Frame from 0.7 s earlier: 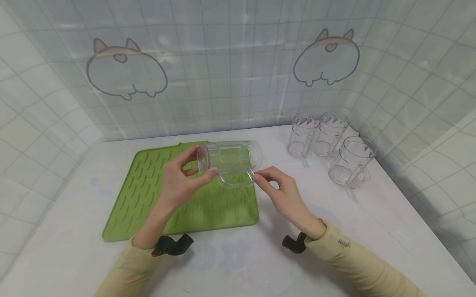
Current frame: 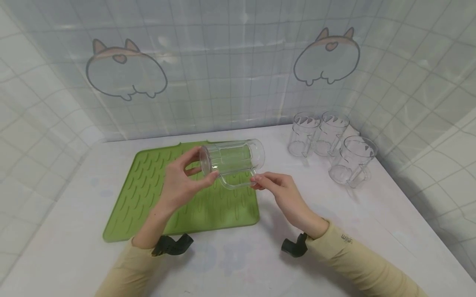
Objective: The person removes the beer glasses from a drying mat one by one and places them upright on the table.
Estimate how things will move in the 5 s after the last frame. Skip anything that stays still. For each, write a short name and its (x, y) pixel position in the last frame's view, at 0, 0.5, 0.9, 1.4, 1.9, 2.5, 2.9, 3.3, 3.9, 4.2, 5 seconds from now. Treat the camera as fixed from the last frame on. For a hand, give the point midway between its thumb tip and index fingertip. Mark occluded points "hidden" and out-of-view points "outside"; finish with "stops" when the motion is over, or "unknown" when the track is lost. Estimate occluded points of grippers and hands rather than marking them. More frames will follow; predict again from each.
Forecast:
clear glass beer mug: (233, 160) (234, 159) (236, 159) (238, 160) (238, 162) (240, 160) (250, 156) (281, 146) (314, 156) (321, 157) (322, 159)
left hand: (205, 162) (206, 165) (211, 172) (215, 178) (217, 181) (218, 177) (214, 170) (189, 157) (135, 162) (117, 165) (111, 178)
right hand: (247, 179) (250, 177) (253, 175) (255, 173) (252, 174) (246, 179) (251, 172) (281, 158) (313, 165) (321, 167) (326, 168)

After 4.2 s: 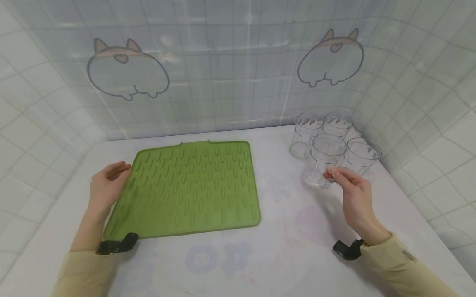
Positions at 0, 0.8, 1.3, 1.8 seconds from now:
left hand: (118, 166) (112, 178) stops

